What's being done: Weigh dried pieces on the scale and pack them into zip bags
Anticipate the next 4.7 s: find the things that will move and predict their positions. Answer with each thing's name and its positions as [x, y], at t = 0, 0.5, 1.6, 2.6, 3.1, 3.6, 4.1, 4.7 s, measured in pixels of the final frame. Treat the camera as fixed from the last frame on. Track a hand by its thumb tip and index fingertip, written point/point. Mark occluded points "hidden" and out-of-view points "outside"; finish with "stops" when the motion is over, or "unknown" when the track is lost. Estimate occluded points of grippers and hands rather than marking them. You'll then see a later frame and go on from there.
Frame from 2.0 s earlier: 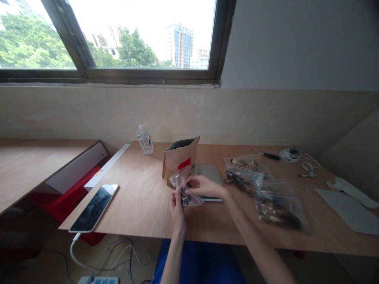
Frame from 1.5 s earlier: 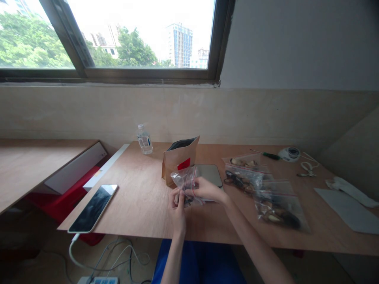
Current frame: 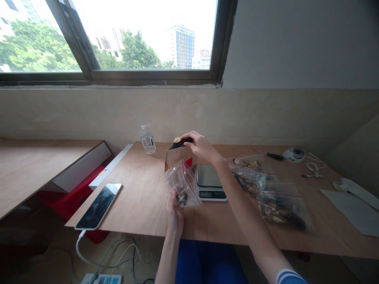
clear zip bag with red seal: [182, 186] [181, 187] [189, 181] [195, 186] [192, 184] [191, 187] [186, 186] [175, 195]
brown dried pieces: hidden hidden hidden [196, 183] [206, 159] [189, 143] [186, 142] hidden
small dark dried piece: hidden hidden hidden hidden hidden hidden [183, 148] [191, 188]
left hand: [174, 191]/[177, 185] [174, 192]/[177, 186] [186, 197]/[181, 183] [189, 194]/[190, 190] [186, 194]/[184, 191] [183, 194]/[181, 191] [181, 194]/[179, 191] [165, 196]/[167, 195]
right hand: [185, 143]/[180, 140] [186, 145]/[179, 147] [194, 186]/[190, 184] [193, 189]/[192, 183] [204, 161]/[205, 155] [187, 143]/[183, 144] [190, 146]/[185, 146] [182, 138]/[177, 139]

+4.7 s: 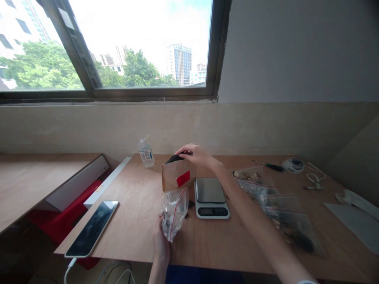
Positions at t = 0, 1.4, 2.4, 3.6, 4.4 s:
clear zip bag with red seal: [175, 213] [165, 214] [174, 204] [185, 207] [166, 228]
dark dried pieces: hidden hidden [171, 216] [187, 203] [182, 157]
left hand: [164, 215]/[166, 214] [154, 221]/[156, 221] [168, 216]/[166, 213] [176, 214]/[177, 220] [158, 232]/[155, 226]
right hand: [181, 154]/[176, 155] [180, 159]/[174, 158] [193, 182]/[188, 184] [190, 205]/[189, 202] [180, 155]/[175, 156]

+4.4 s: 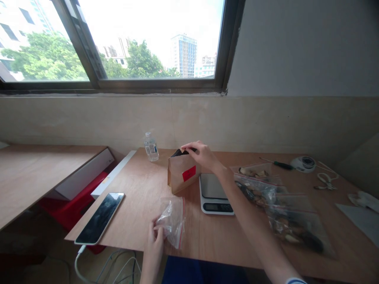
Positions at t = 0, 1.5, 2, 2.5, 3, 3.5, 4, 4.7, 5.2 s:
clear zip bag with red seal: [256, 192] [256, 192] [256, 192] [256, 192] [252, 189] [260, 189] [210, 201] [207, 224] [212, 231]
left hand: [163, 224]/[160, 218] [169, 202]/[169, 203] unknown
right hand: [187, 149]/[182, 149] [188, 203]/[187, 200] [232, 224]/[227, 218] [264, 190]/[259, 186] [256, 181]/[255, 177] [263, 179]/[262, 183] [214, 206]/[209, 210] [206, 218]/[207, 226] [209, 216]/[210, 225]

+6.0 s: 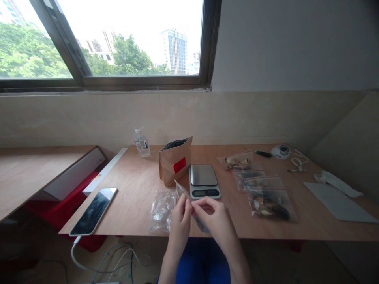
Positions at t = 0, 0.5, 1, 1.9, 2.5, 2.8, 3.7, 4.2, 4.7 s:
clear zip bag with red seal: [190, 205] [190, 209] [184, 200] [176, 192] [172, 192] [169, 193] [169, 192] stops
reddish brown dried pieces: hidden hidden hidden hidden hidden hidden [172, 193] [172, 186] [176, 166]
right hand: [192, 202]/[191, 207] [188, 198]/[189, 204] [188, 196]/[191, 201] [188, 183]/[183, 181] [170, 200]/[162, 186] [167, 204]/[163, 192] [167, 199]/[164, 197] [167, 189]/[165, 185] [176, 164]/[175, 160]

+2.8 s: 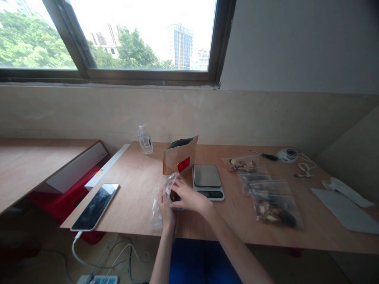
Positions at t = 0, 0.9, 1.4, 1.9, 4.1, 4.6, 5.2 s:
reddish brown dried pieces: hidden [176, 193] [176, 186] [182, 165] hidden hidden hidden
dark dried clump: hidden hidden hidden hidden [180, 184] [181, 137] hidden
right hand: [171, 204]/[166, 191] [170, 199]/[168, 197] [171, 188]/[169, 184] [183, 164]/[181, 159] [178, 191]/[176, 184] [178, 140]/[179, 135] [180, 142]/[181, 137]

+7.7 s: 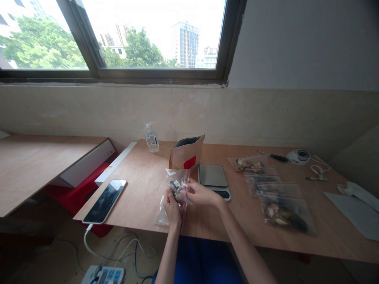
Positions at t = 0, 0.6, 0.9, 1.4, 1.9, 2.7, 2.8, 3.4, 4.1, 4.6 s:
clear zip bag with red seal: [178, 185] [180, 186] [179, 187] [176, 187] [178, 188] [192, 176] [192, 177] [196, 185] [197, 184] [194, 183]
thin dark dried slice: hidden hidden [186, 182] [183, 136] hidden hidden hidden hidden hidden hidden
left hand: [170, 190]/[177, 191] [174, 190]/[179, 189] [170, 189]/[174, 185] [166, 190]/[172, 186] [165, 192]/[170, 185] [190, 194]/[184, 179] [187, 193]/[183, 181] [186, 195]/[184, 188] [184, 195]/[182, 187] [183, 194]/[180, 186]
right hand: [180, 193]/[180, 197] [177, 187]/[176, 183] [179, 184]/[179, 184] [186, 136]/[184, 137] [196, 142]/[187, 141] [203, 182]/[201, 190] [202, 183]/[199, 188] [194, 195]/[187, 185] [195, 192]/[190, 185] [194, 188]/[191, 181]

